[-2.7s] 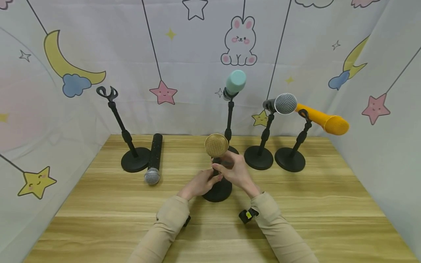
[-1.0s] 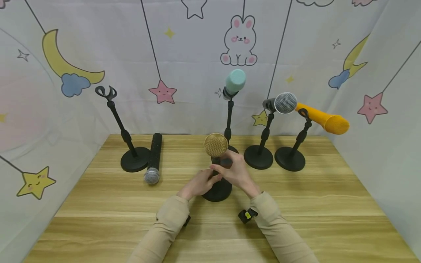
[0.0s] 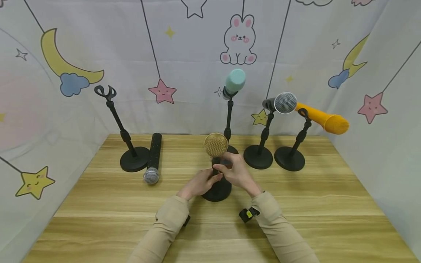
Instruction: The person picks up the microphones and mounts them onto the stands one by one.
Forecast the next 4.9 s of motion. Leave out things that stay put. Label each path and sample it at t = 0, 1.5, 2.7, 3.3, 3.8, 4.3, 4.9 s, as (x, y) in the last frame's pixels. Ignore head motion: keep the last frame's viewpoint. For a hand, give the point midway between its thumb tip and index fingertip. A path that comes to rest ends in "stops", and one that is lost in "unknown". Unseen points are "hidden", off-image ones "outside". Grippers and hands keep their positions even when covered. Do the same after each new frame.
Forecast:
gold-headed microphone: (216, 145) (221, 114) stops
black round-base microphone stand: (216, 176) (216, 165) stops
left hand: (217, 177) (218, 177) (217, 159) (215, 160) (215, 161) (217, 170) (217, 177)
right hand: (209, 161) (210, 133) (210, 133) (210, 132) (213, 141) (208, 161) (208, 163)

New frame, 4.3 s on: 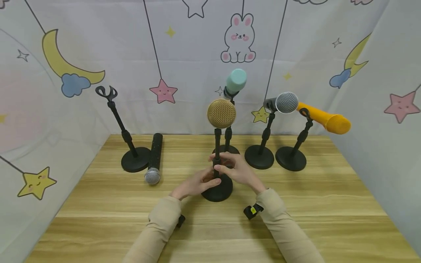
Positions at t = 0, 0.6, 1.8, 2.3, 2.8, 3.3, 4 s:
gold-headed microphone: (221, 114) (223, 114) (223, 114) (223, 114) (221, 114) (205, 111) (189, 100)
black round-base microphone stand: (217, 164) (218, 164) (218, 163) (218, 164) (217, 163) (208, 160) (197, 150)
left hand: (218, 170) (218, 177) (219, 176) (220, 175) (218, 177) (210, 174) (200, 165)
right hand: (209, 161) (209, 163) (209, 162) (209, 162) (215, 162) (221, 161) (224, 163)

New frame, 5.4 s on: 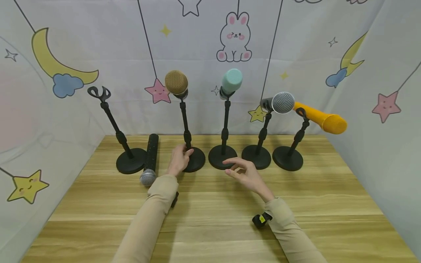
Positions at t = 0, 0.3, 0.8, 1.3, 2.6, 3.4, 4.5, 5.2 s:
black microphone with silver mesh head: (151, 159) (151, 159) (151, 159) (151, 159) (151, 159) (151, 159) (152, 159) (159, 163)
left hand: (190, 147) (188, 145) (187, 143) (188, 145) (158, 146) (115, 142) (110, 142) (113, 142)
right hand: (221, 167) (220, 167) (220, 167) (221, 167) (195, 164) (163, 167) (149, 175) (157, 174)

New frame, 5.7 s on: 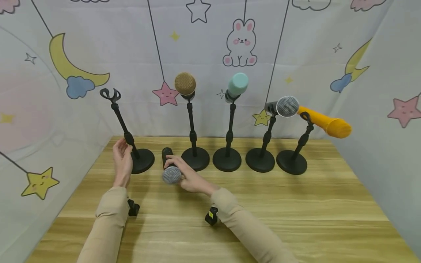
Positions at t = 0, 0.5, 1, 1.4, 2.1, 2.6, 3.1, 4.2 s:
black microphone with silver mesh head: (170, 166) (178, 165) (190, 165) (200, 159) (222, 149) (236, 146) (250, 142) (244, 112)
black round-base microphone stand: (128, 137) (128, 136) (132, 140) (138, 145) (158, 156) (178, 165) (195, 169) (219, 171)
left hand: (125, 141) (126, 140) (132, 139) (141, 145) (162, 159) (179, 167) (195, 171) (218, 172)
right hand: (170, 173) (176, 173) (189, 170) (198, 163) (216, 150) (228, 146) (245, 141) (233, 110)

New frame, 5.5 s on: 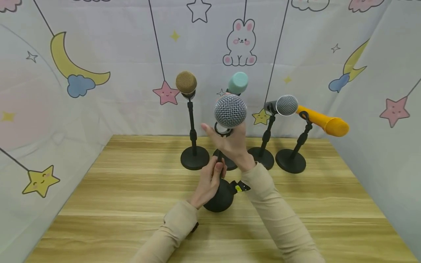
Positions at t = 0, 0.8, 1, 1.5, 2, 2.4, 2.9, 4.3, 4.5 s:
black microphone with silver mesh head: (229, 112) (230, 114) (230, 114) (231, 113) (232, 113) (231, 113) (230, 112) (228, 118) (226, 120)
left hand: (221, 165) (221, 165) (220, 165) (221, 165) (220, 165) (220, 164) (221, 164) (216, 123) (214, 121)

